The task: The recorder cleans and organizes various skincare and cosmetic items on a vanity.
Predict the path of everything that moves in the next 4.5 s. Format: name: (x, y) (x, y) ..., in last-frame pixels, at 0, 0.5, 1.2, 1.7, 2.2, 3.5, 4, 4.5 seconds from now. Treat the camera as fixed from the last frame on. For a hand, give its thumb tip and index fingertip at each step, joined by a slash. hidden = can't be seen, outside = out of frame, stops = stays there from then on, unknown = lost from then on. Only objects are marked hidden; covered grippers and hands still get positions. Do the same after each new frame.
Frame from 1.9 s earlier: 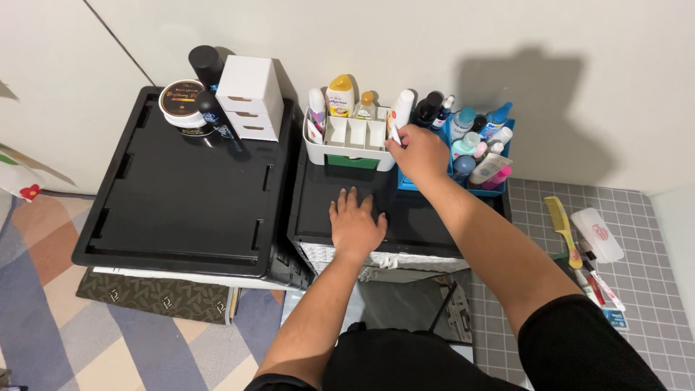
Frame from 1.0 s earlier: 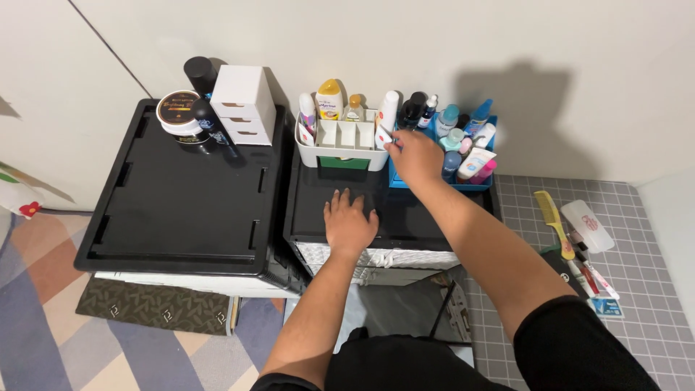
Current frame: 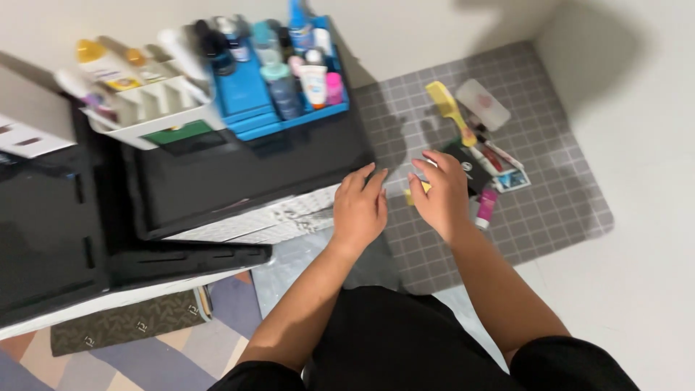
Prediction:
yellow cloth: (417, 191) (417, 191) (424, 191) (481, 186) (546, 176) (555, 162) (582, 125) (572, 139)
small gray cylindrical bottle: (472, 217) (472, 217) (472, 217) (472, 217) hidden (489, 191) (554, 154) hidden
left hand: (380, 192)/(384, 170) (455, 223)/(452, 199) (420, 250)/(407, 229) (492, 206)/(468, 178) (583, 182)/(579, 170) (526, 188)/(516, 189) (606, 154)/(599, 147) (587, 144)/(597, 133)
right hand: (412, 175)/(415, 162) (498, 195)/(500, 182) (449, 209)/(447, 199) (514, 174)/(516, 163) (604, 163)/(596, 148) (597, 153)/(589, 152) (654, 141)/(638, 124) (644, 168)/(633, 159)

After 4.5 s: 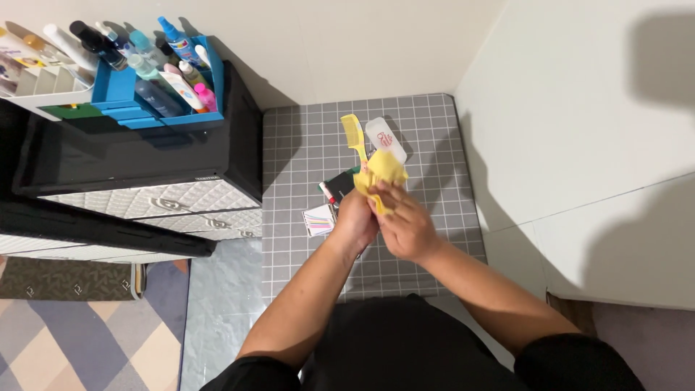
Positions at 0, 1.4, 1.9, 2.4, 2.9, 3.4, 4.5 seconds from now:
yellow cloth: (381, 174) (399, 166) (399, 166) (400, 205) (422, 174) (393, 166) (410, 181)
small gray cylindrical bottle: hidden (381, 192) (387, 191) (383, 186) (377, 176) (381, 187) (382, 179)
left hand: (369, 179)/(387, 171) (393, 198)/(379, 185) (398, 203)/(389, 185) (395, 201)/(384, 178) (378, 181)/(370, 155) (390, 198)/(391, 177) (386, 187)/(386, 173)
right hand: (384, 207)/(372, 197) (403, 182)/(398, 169) (396, 192)/(395, 173) (407, 194)/(393, 189) (416, 198)/(413, 177) (389, 205)/(386, 178) (398, 199)/(401, 181)

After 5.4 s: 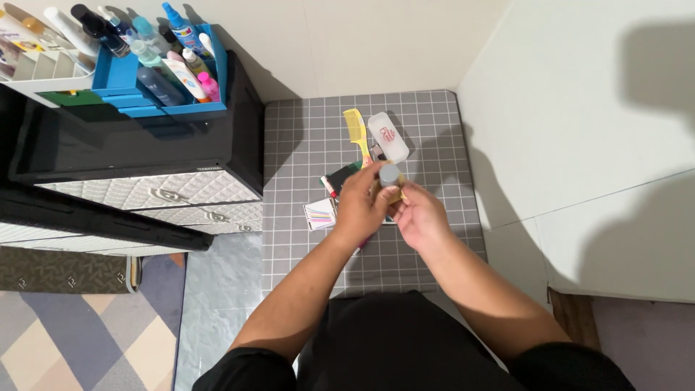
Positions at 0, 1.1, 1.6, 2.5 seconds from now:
yellow cloth: (400, 193) (369, 211) stops
small gray cylindrical bottle: (390, 177) (353, 197) (277, 185) (168, 128)
left hand: (394, 188)/(387, 163) (356, 208)/(349, 186) (271, 198)/(271, 182) (93, 146)/(78, 132)
right hand: (405, 184)/(393, 178) (368, 194)/(364, 177) (281, 188)/(284, 168) (173, 129)/(179, 118)

